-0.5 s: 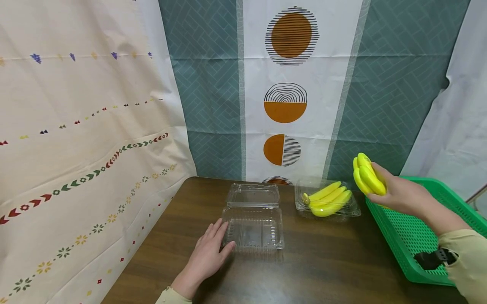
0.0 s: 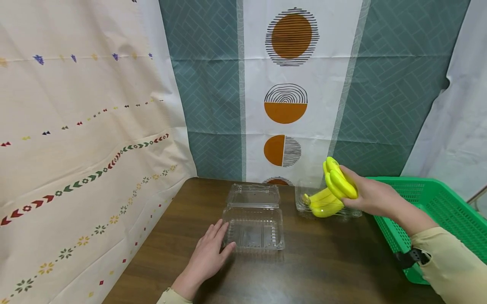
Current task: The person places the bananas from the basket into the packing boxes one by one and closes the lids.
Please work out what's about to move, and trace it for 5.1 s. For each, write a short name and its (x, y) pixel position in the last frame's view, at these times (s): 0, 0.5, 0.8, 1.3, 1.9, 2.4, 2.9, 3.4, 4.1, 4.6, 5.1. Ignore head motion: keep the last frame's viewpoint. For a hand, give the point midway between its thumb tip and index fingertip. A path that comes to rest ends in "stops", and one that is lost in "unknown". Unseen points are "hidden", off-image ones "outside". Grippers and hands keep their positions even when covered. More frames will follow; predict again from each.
yellow banana bunch: (340, 181) (323, 185) (311, 189) (289, 195) (270, 204) (251, 216) (243, 225) (243, 228) (243, 229) stops
right hand: (339, 184) (321, 187) (309, 191) (289, 197) (268, 206) (250, 218) (241, 227) (241, 230) stops

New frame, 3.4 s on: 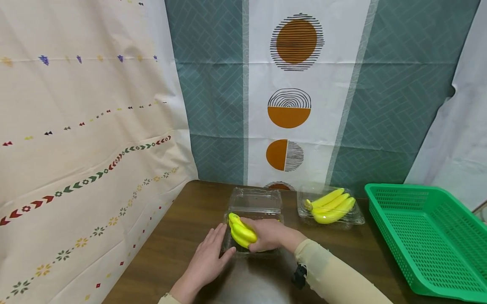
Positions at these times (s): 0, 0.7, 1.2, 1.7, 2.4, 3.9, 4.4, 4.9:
yellow banana bunch: (244, 232) (245, 234) (244, 235) (246, 236) (253, 239) stops
right hand: (242, 235) (242, 235) (242, 236) (241, 236) (257, 219) (272, 214) stops

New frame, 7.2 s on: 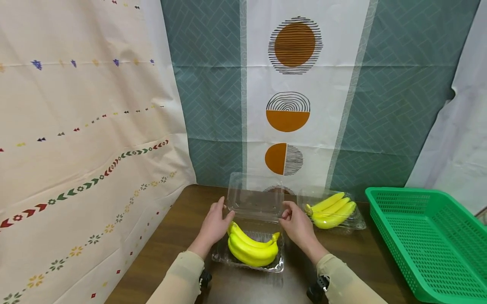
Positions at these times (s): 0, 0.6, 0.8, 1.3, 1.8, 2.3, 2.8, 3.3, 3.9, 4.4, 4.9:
left hand: (226, 205) (226, 205) (225, 205) (221, 206) (217, 210) (219, 219) (223, 228) (221, 239) (218, 251) stops
right hand: (280, 212) (279, 212) (279, 211) (286, 209) (286, 215) (286, 223) (281, 233) (283, 242) (282, 253) (287, 261) (289, 263)

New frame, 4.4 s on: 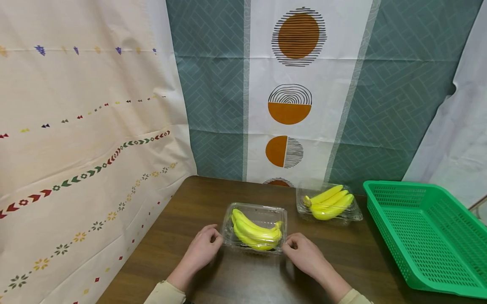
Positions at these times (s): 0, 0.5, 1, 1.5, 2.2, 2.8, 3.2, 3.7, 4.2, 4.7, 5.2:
yellow banana bunch: (256, 233) (256, 233) (256, 233) (256, 233) (256, 233) (256, 233) (256, 233) (256, 233) (258, 231) (258, 226) (259, 218)
clear plastic clamshell box: (255, 228) (256, 227) (255, 226) (255, 226) (256, 226) (257, 226) (257, 226) (257, 226) (257, 226) (258, 221) (259, 213)
left hand: (217, 242) (216, 242) (216, 242) (216, 242) (217, 240) (223, 226) (231, 233) (233, 240) unknown
right hand: (285, 251) (288, 252) (283, 252) (283, 253) (283, 255) (285, 238) (275, 243) (268, 253) (268, 252) (269, 245) (270, 234)

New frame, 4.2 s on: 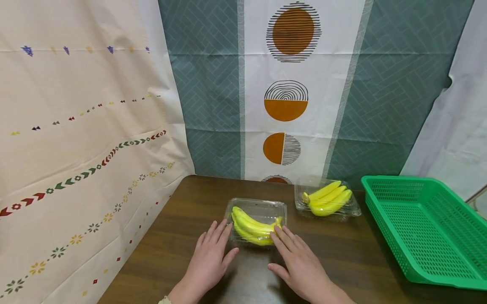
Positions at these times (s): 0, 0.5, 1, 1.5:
yellow banana bunch: (255, 229) (255, 224) (255, 216) hidden
clear plastic clamshell box: (256, 224) (256, 219) (257, 211) hidden
right hand: (267, 250) (267, 242) (268, 232) unknown

